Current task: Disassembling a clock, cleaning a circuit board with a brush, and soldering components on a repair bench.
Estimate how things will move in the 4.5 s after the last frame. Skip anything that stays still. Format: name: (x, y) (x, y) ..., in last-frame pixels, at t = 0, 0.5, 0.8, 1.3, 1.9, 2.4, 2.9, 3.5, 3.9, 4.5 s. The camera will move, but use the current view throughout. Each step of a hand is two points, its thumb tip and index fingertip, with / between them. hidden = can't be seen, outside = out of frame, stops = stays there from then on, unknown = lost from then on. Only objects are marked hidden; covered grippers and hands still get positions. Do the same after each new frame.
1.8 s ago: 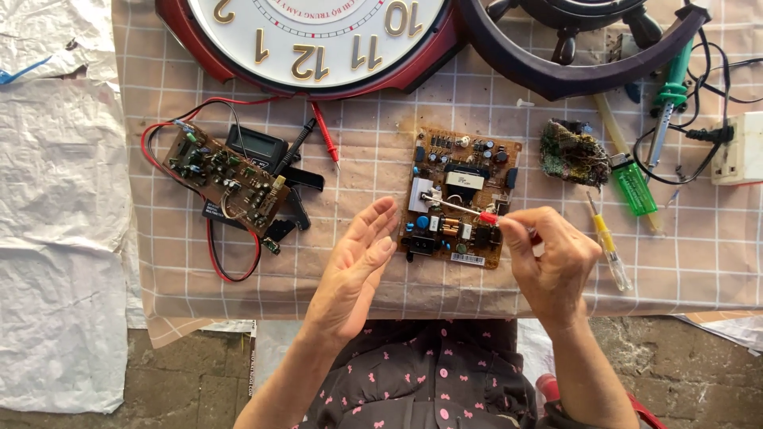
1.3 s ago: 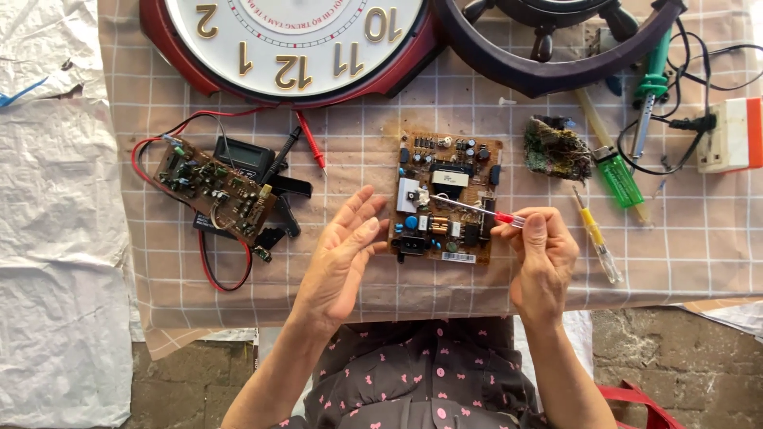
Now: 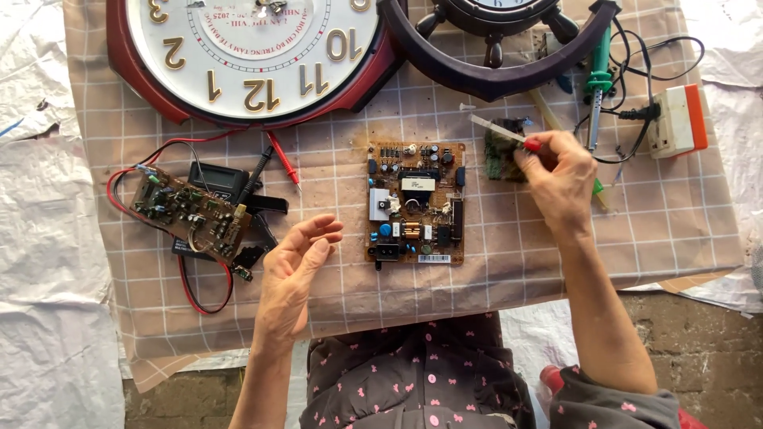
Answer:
red-collared clear screwdriver: (525, 142) (543, 100) (544, 89) (544, 89) (544, 89) (547, 87) (605, 74) (505, 183) (484, 189) (476, 192)
yellow tester screwdriver: (558, 223) (558, 223) (558, 223) (566, 223) (544, 209) (553, 213) stops
left hand: (327, 244)/(332, 219) (323, 242)/(326, 220) (323, 240)/(326, 218) (337, 228)/(334, 205) (363, 255)/(360, 228) (370, 261)/(370, 236) (401, 211)/(396, 203) (416, 207)/(407, 205) stops
right hand: (519, 153)/(527, 145) (541, 109)/(550, 86) (574, 126)/(595, 87) (576, 245)/(588, 235) (562, 209)/(577, 206) (572, 98)/(576, 74) (607, 77)/(613, 77) (530, 179)/(525, 175) (500, 187)/(498, 185) (484, 192)/(486, 190)

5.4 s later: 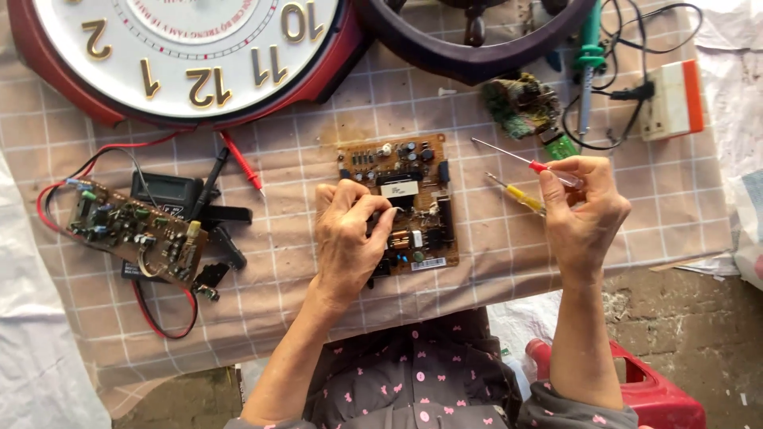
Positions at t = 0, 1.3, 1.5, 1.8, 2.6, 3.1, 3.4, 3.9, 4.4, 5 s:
red-collared clear screwdriver: (534, 166) (562, 204) stops
green soldering iron: (590, 57) (649, 67) (686, 73) outside (643, 252) (639, 277) (567, 172) (494, 138) (482, 138) (478, 147)
left hand: (395, 206)/(387, 209) (395, 208)/(388, 208) (397, 210)/(389, 208) (399, 212)/(390, 212) (514, 269)/(515, 199) (443, 242)/(445, 207) (393, 214)/(387, 209) (390, 209)/(386, 212) stops
right hand: (545, 165)/(553, 167) (645, 103)/(645, 94) (671, 122)/(668, 104) (725, 87)/(745, 76) (487, 236)/(487, 218) (602, 241)/(556, 207) (578, 148)/(540, 151) (513, 133)/(492, 142) (501, 132)/(484, 142) (491, 144)/(480, 154)

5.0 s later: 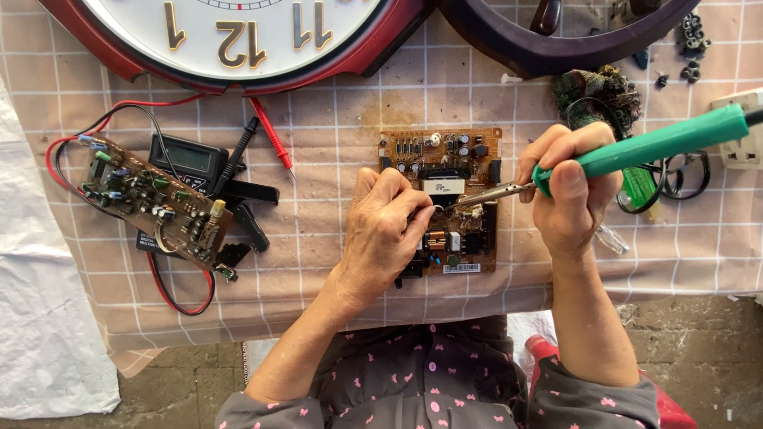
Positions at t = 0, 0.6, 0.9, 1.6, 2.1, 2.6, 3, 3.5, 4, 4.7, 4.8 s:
green soldering iron: (578, 169) (578, 176) (577, 175) (581, 170) (581, 174) (581, 188) (586, 182) (587, 183) (570, 179) (564, 198) (563, 194)
right hand: (576, 158)/(552, 164) (571, 169)/(553, 170) (571, 169)/(551, 170) (570, 169)/(552, 171) (569, 170)/(549, 174) (570, 183)/(551, 179) (581, 177)/(557, 177) (587, 180)/(565, 173) (571, 172)/(548, 170) (550, 192)/(534, 187) (549, 187)/(533, 184)

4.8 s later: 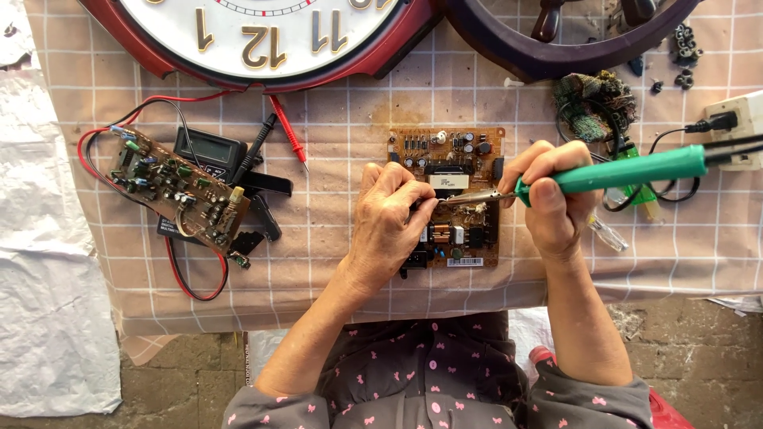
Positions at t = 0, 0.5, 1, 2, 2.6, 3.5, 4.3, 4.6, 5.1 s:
green soldering iron: (560, 184) (565, 162) (566, 177) (567, 183) (563, 207) (582, 197) (578, 204) (585, 188) (588, 182)
right hand: (547, 176)/(533, 176) (555, 154)/(537, 161) (553, 174)/(539, 175) (550, 179)/(539, 181) (536, 205)/(530, 201) (562, 188)/(556, 189) (555, 190)/(551, 193) (566, 175)/(555, 186) (569, 167)/(551, 183)

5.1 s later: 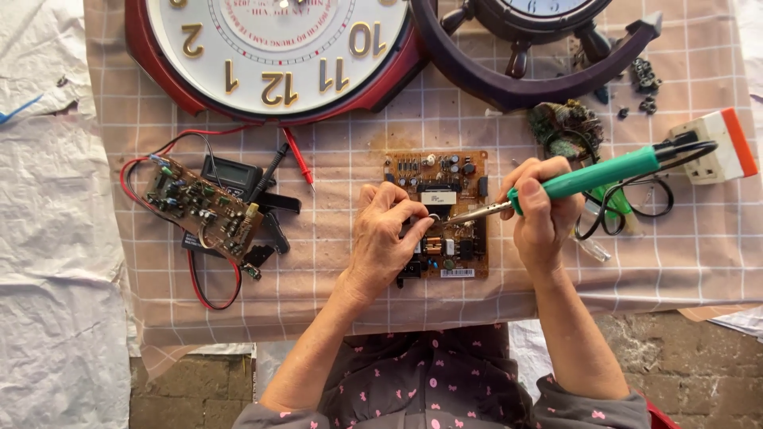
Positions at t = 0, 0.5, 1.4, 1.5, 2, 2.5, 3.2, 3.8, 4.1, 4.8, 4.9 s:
green soldering iron: (551, 189) (561, 194) (535, 215) (534, 221) (537, 222) (537, 204) (641, 126) (660, 89) (626, 98) stops
dirty dark green rag: (565, 129) (565, 129) (565, 129) (565, 129) (565, 129) (565, 129) (565, 129) (565, 129) (565, 129) (612, 81) (607, 70)
left hand: (430, 217)/(423, 217) (427, 214)/(422, 218) (428, 211)/(424, 215) (428, 212)/(424, 214) (428, 212)/(425, 213) (429, 212)/(425, 214) (428, 215)/(427, 212) (427, 215)/(428, 213) (427, 214)/(426, 213) (390, 206)/(385, 190) (386, 204)/(382, 188)
right hand: (532, 176)/(522, 193) (546, 182)/(534, 190) (511, 206)/(509, 207) (512, 210)/(510, 209) (509, 213)/(509, 214) (520, 193)/(514, 199) (658, 111)/(647, 106) (671, 84)/(644, 97) (607, 111)/(611, 111) (604, 84)/(628, 73) (605, 77)/(624, 71)

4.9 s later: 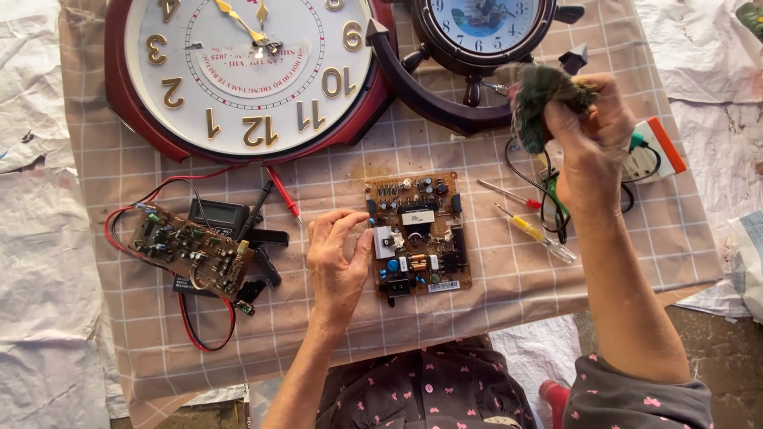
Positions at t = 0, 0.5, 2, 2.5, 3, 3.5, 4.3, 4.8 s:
dirty dark green rag: (545, 101) (436, 195) (422, 252) (486, 190) (440, 148) (451, 149) (386, 142) (385, 157)
left hand: (370, 231)/(365, 215) (442, 224)/(410, 174) (417, 242)/(420, 244) (351, 205)/(356, 196) (349, 225)/(340, 194) (389, 209)/(351, 177) (387, 204)/(363, 175) (387, 204)/(365, 175)
right hand: (545, 106)/(559, 100) (435, 209)/(441, 195) (413, 267)/(406, 234) (468, 200)/(485, 198) (429, 151)/(446, 146) (436, 150)/(452, 138) (376, 158)/(362, 140) (368, 172)/(375, 165)

